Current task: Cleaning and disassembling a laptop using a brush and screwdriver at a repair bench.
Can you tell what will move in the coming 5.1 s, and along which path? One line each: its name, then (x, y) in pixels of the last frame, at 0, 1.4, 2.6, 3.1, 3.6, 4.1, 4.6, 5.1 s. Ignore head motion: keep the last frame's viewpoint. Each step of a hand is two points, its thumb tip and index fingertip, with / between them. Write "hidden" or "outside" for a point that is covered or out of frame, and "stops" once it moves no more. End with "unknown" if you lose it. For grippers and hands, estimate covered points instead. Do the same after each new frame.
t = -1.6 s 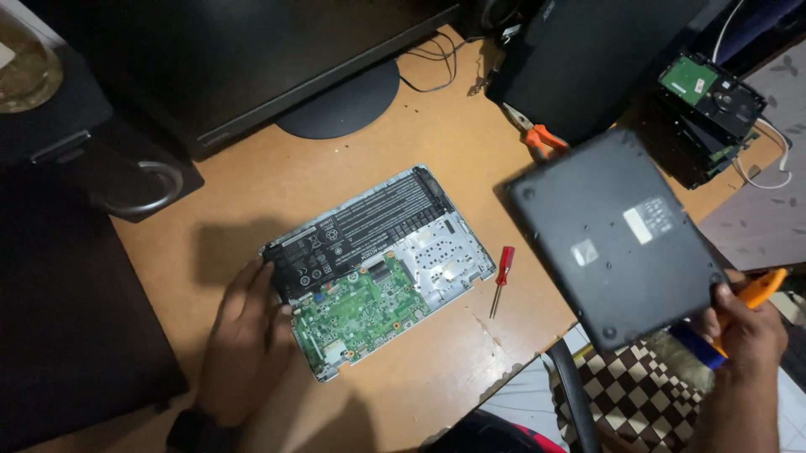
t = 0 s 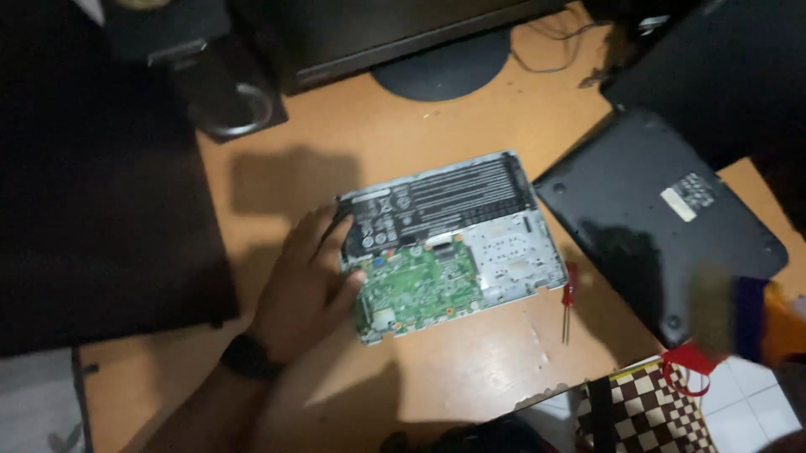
orange-handled brush: hidden (377, 190) (351, 200) (392, 206) (545, 130) (508, 193) (538, 167) (429, 161)
left hand: (363, 276)/(354, 219) (354, 271)/(328, 214) (362, 272)/(291, 192) (357, 274)/(353, 232) (355, 270)/(367, 248) stops

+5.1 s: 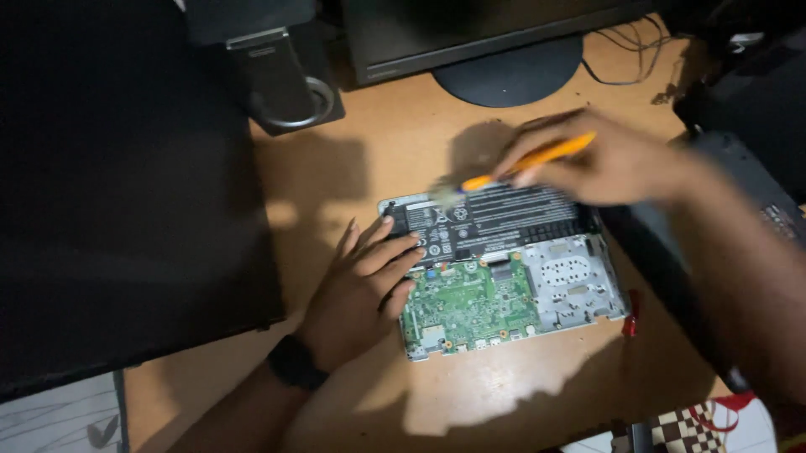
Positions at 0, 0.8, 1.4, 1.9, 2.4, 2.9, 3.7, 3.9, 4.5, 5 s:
orange-handled brush: (506, 172) (413, 190) (548, 147) (636, 131) (676, 133) (785, 306) (684, 343) (682, 346) (685, 362) (507, 434)
left hand: (409, 283)/(424, 255) (407, 287)/(423, 257) (411, 285)/(424, 256) (411, 285)/(423, 257) (409, 284)/(424, 258) (425, 309)/(442, 263) (442, 378)/(458, 340) (449, 376)/(463, 343) (403, 335)/(409, 334) (388, 331)/(408, 334)
right hand: (523, 180)/(509, 177) (434, 198)/(417, 191) (533, 157)/(539, 167) (630, 138)/(611, 140) (681, 151)/(659, 132) outside (714, 385)/(708, 346) (706, 383)/(705, 349) (723, 375)/(714, 378) outside/(497, 414)

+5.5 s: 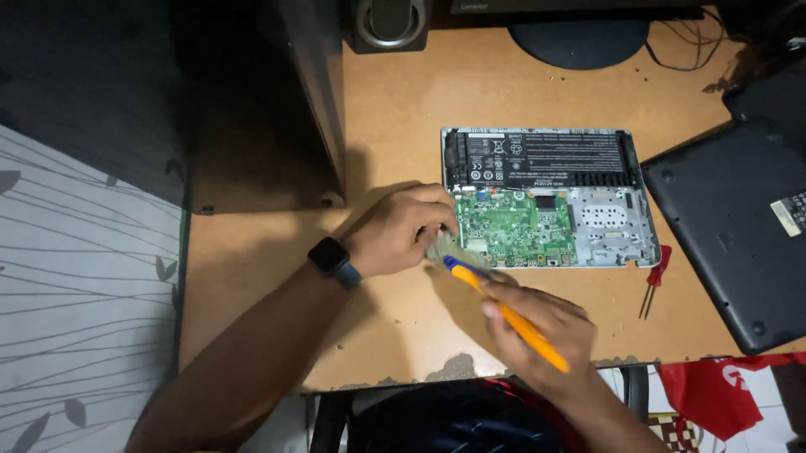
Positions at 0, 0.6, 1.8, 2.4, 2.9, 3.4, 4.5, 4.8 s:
orange-handled brush: (489, 292) (571, 313) (687, 287) (634, 220) (733, 201) (734, 209) (708, 222) (703, 208)
left hand: (432, 230)/(448, 239) (478, 272)/(502, 235) (485, 274)/(508, 242) (490, 276)/(506, 244) (492, 270)/(515, 242) (490, 270)/(514, 244) stops
right hand: (496, 310)/(496, 290) (567, 332)/(561, 320) (690, 293)/(684, 284) (647, 225)/(634, 217) (728, 201)/(715, 200) (734, 195)/(721, 195) (707, 219)/(707, 214) (700, 221)/(701, 201)

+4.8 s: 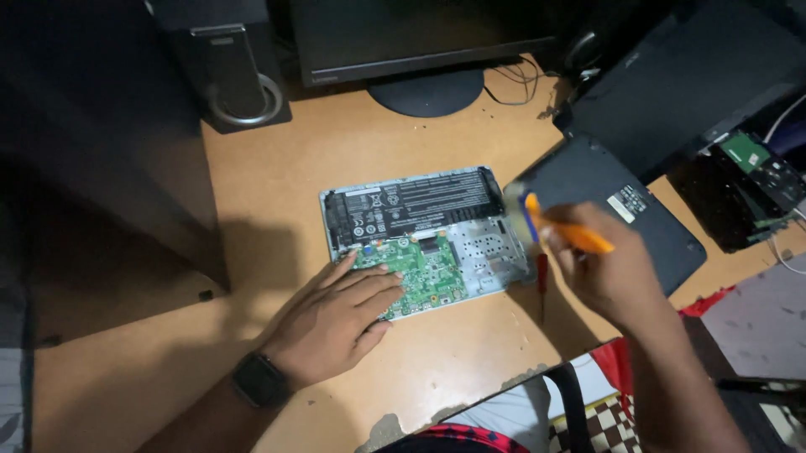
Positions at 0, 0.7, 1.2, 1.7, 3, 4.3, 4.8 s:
orange-handled brush: (552, 224) (609, 250) (626, 231) (600, 228) (592, 233) (433, 188) (448, 225)
left hand: (386, 325)/(404, 290) (386, 317)/(394, 309) (354, 274)/(359, 268) (348, 271)/(352, 257) (386, 322)/(395, 317) (427, 367)/(433, 314) (428, 365)/(433, 315)
right hand: (552, 235)/(549, 217) (627, 255)/(619, 242) (658, 242)/(645, 226) (628, 242)/(617, 229) (626, 246)/(608, 235) (435, 196)/(432, 192) (462, 232)/(448, 229)

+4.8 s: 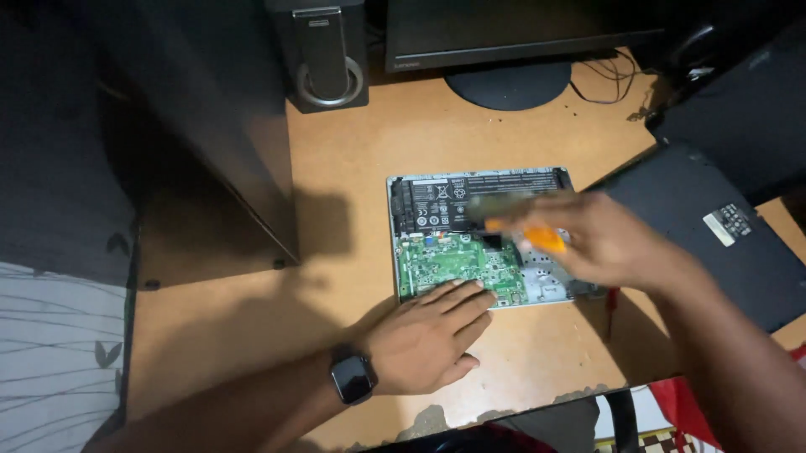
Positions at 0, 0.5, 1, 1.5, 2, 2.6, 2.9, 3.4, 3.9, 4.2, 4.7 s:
orange-handled brush: (519, 226) (592, 227) (618, 223) (586, 334) (636, 331) (570, 370) (640, 383) (470, 413) (760, 385) (617, 407) (801, 406)
left hand: (477, 365)/(487, 316) (477, 366)/(488, 316) (478, 355)/(496, 306) (447, 319)/(487, 285) (440, 316)/(487, 285) (437, 309)/(478, 283) (438, 312)/(462, 267) (416, 251)/(441, 235) (419, 253)/(439, 236) (420, 254)/(439, 239) (423, 261)/(443, 244)
right hand: (535, 235)/(518, 231) (593, 238)/(565, 229) (608, 257)/(598, 238) (578, 360)/(569, 334) (614, 337)/(609, 336) (570, 381)/(572, 366) (672, 382)/(675, 378) (476, 422)/(476, 392) (791, 439)/(777, 426) (609, 413)/(614, 396) (786, 411)/(788, 389)

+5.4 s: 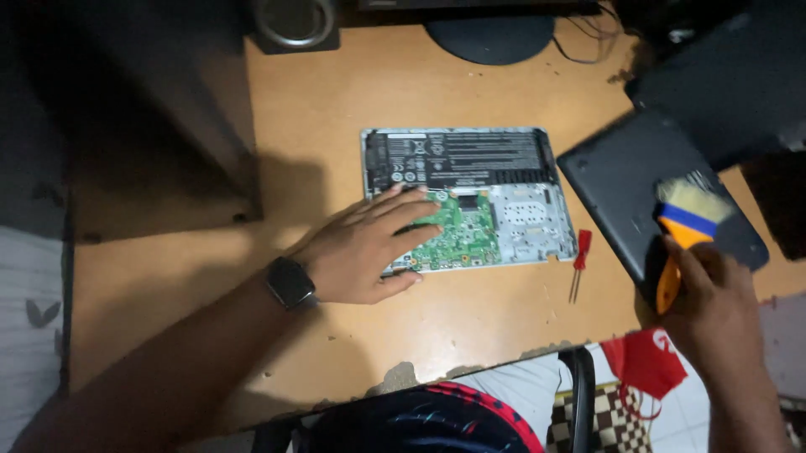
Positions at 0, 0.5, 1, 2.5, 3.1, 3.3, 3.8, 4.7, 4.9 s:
orange-handled brush: (684, 239) (651, 227) stops
left hand: (419, 275)/(439, 229) (461, 362)/(484, 322) (459, 357)/(481, 307) (410, 183)/(398, 188) (396, 173)/(392, 189) (395, 176)/(396, 190) (411, 184)/(416, 177) (425, 182)/(417, 185) (424, 177)/(411, 178)
right hand: (653, 299)/(672, 241) (588, 268)/(607, 244) (580, 254)/(587, 233) (426, 188)/(427, 181) (426, 188)/(431, 182) (429, 183)/(427, 179) (438, 183)/(434, 175) (447, 170)/(447, 162) (457, 162)/(458, 157)

